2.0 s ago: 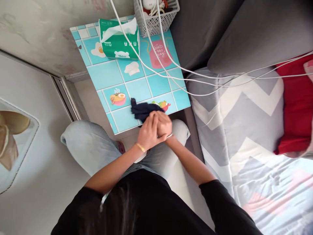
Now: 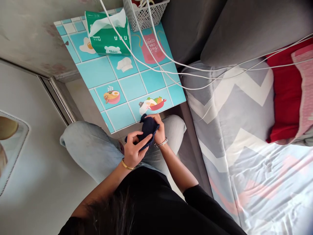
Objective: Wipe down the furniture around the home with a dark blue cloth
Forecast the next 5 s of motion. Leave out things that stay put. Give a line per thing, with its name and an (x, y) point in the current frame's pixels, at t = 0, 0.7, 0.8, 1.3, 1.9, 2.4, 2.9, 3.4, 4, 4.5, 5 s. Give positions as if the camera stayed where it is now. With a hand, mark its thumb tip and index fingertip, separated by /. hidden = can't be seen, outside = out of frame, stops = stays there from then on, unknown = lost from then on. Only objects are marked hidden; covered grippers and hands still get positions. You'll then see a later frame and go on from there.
dark blue cloth: (148, 129) (147, 125) (146, 123) (147, 121) (149, 120) (148, 118) (148, 117) (151, 118) (148, 115) (149, 115) (149, 127)
left hand: (148, 143)/(151, 135) (149, 130)/(147, 120) (148, 129)/(146, 117) (151, 130)/(146, 116) (156, 132)/(148, 116) (156, 132)/(147, 116) (157, 132)/(150, 116) (159, 133)/(154, 118) (159, 130)/(155, 116) (156, 129)/(154, 118) (145, 137)/(142, 128)
right hand: (149, 121)/(148, 122) (148, 118)/(147, 118) (148, 115)/(146, 115) (148, 114)/(147, 114) (149, 113)/(147, 113) (150, 112)/(146, 112) (149, 110)/(147, 111) (150, 110)/(146, 111) (148, 107)/(146, 109) (148, 107)/(145, 109) (154, 118)/(154, 118)

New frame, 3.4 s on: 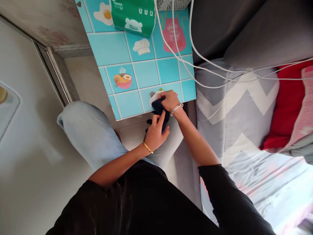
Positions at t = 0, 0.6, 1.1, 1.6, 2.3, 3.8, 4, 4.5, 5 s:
dark blue cloth: (160, 110) (158, 106) (159, 107) (157, 119) (149, 125) (144, 113) (144, 117) (145, 113) (143, 120)
left hand: (166, 126)/(164, 110) (167, 123)/(166, 107) (165, 122)/(165, 109) (150, 129)/(149, 119) (147, 115)/(151, 112) (146, 101)/(147, 101) (146, 102)/(146, 103) (144, 103)/(144, 103) (141, 105)/(143, 106)
right hand: (160, 102)/(156, 102) (158, 98)/(155, 100) (158, 98)/(155, 99) (164, 110)/(164, 110) (147, 136)/(142, 127) (140, 127)/(141, 118) (140, 128)/(139, 120) (139, 129)/(139, 121) (138, 132)/(137, 124)

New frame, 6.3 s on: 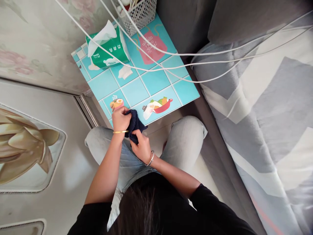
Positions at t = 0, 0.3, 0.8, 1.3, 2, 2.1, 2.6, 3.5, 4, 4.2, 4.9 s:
dark blue cloth: (135, 124) (135, 125) (136, 126) (135, 121) (135, 124) (134, 130) (180, 113) (158, 106) (169, 97) (159, 111) (167, 77)
left hand: (131, 110)/(131, 112) (130, 111)/(130, 112) (130, 115)/(131, 115) (130, 110)/(131, 109) (131, 113)/(133, 113) (131, 117)/(133, 117) (163, 117)/(165, 115) (148, 133)/(150, 118) (158, 120)/(165, 102) (157, 134)/(162, 117) (171, 83)/(171, 70)
right hand: (132, 137)/(131, 134) (133, 138)/(132, 135) (134, 141)/(131, 137) (135, 136)/(133, 133) (133, 139)/(130, 135) (134, 143)/(130, 140) (204, 109)/(199, 102) (148, 118)/(140, 101) (156, 102)/(156, 84) (153, 115)/(151, 99) (164, 69)/(164, 53)

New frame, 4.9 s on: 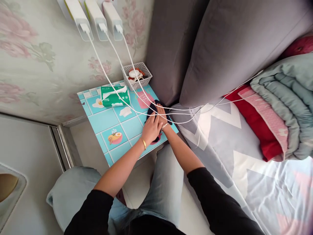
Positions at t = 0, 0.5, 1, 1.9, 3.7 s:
dark blue cloth: (157, 118) (145, 103) (145, 110) (138, 106) (157, 144)
green tissue pack: (115, 96) (115, 96) (117, 98) (73, 131) (19, 190)
left hand: (162, 123)/(160, 115) (128, 116)/(135, 117) (112, 100)/(100, 87) (63, 138)/(59, 138) outside/(7, 193)
right hand: (154, 112)/(153, 103) (145, 98)/(146, 86) (139, 109)/(138, 97) (135, 107)/(130, 94) (147, 152)/(144, 141)

